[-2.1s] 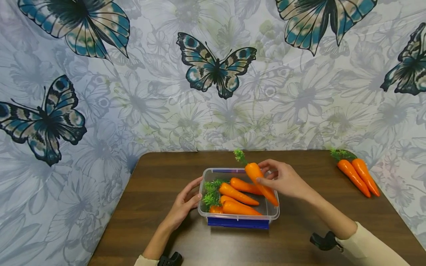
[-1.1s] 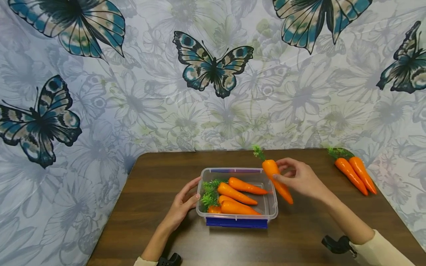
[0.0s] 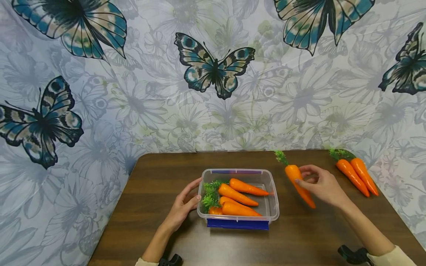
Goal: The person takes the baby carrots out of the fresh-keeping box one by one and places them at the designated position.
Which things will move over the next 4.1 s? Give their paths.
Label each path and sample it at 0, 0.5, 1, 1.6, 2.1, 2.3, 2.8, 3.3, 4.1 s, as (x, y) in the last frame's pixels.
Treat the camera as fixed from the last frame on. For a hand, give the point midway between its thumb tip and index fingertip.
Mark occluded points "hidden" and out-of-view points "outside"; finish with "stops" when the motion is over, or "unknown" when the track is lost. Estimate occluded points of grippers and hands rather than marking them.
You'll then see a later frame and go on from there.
orange carrot with green top: (298, 184) (308, 184) (318, 182) (328, 182) (334, 182) (335, 182) (337, 179) stops
right hand: (291, 175) (301, 176) (311, 174) (322, 174) (328, 176) (329, 175) (331, 172) stops

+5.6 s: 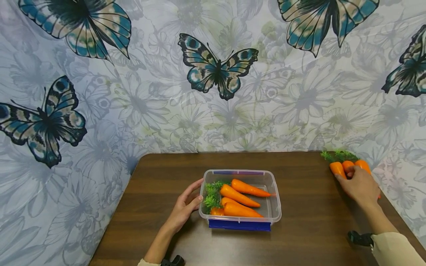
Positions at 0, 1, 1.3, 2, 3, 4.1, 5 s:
right hand: (337, 173) (334, 173) (338, 173) (332, 171) (280, 173) (242, 201) (233, 210)

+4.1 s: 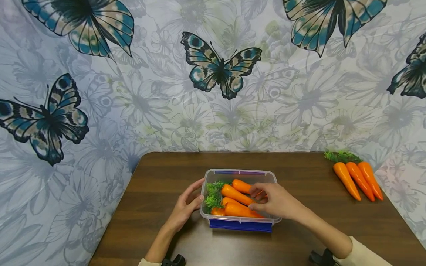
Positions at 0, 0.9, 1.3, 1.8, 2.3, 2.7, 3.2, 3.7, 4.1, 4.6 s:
orange carrot with green top: (241, 211) (240, 211) (240, 211) (244, 204) (250, 194) (257, 191) (270, 188) (286, 187) (290, 188) (301, 187)
right hand: (243, 201) (234, 210) (234, 211) (236, 201) (241, 191) (247, 186) (260, 181) (278, 178) (282, 178) (293, 176)

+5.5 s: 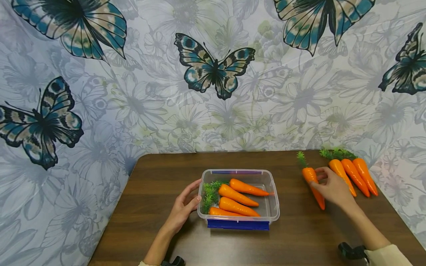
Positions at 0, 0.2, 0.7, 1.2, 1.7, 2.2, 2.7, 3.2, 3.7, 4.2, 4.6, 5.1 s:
orange carrot with green top: (313, 185) (316, 185) (321, 182) (324, 178) (326, 176) (327, 175) (326, 175) (327, 175) (327, 174) (326, 174) (326, 174) (323, 176)
right hand: (306, 176) (310, 175) (316, 174) (319, 171) (322, 170) (322, 170) (322, 170) (323, 171) (323, 171) (322, 171) (322, 170) (308, 167)

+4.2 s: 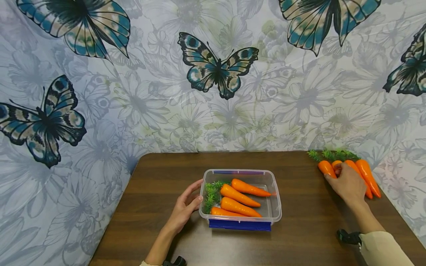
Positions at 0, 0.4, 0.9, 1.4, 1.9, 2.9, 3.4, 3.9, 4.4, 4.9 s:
right hand: (324, 172) (324, 171) (310, 167) (290, 169) (271, 176) (244, 191) (236, 193) (236, 189) (240, 190) (240, 189)

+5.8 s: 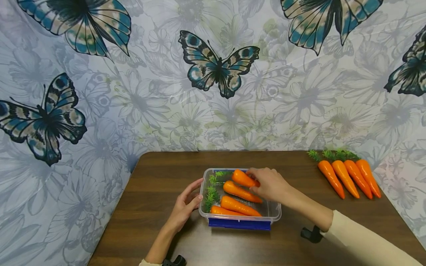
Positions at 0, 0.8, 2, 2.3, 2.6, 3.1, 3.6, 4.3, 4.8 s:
orange carrot with green top: (247, 180) (255, 175) (290, 173) (298, 175) (303, 176) (310, 178) (314, 179) (317, 177) (319, 176)
right hand: (242, 182) (250, 176) (283, 171) (290, 173) (296, 174) (304, 177) (308, 178) (313, 176) (315, 176)

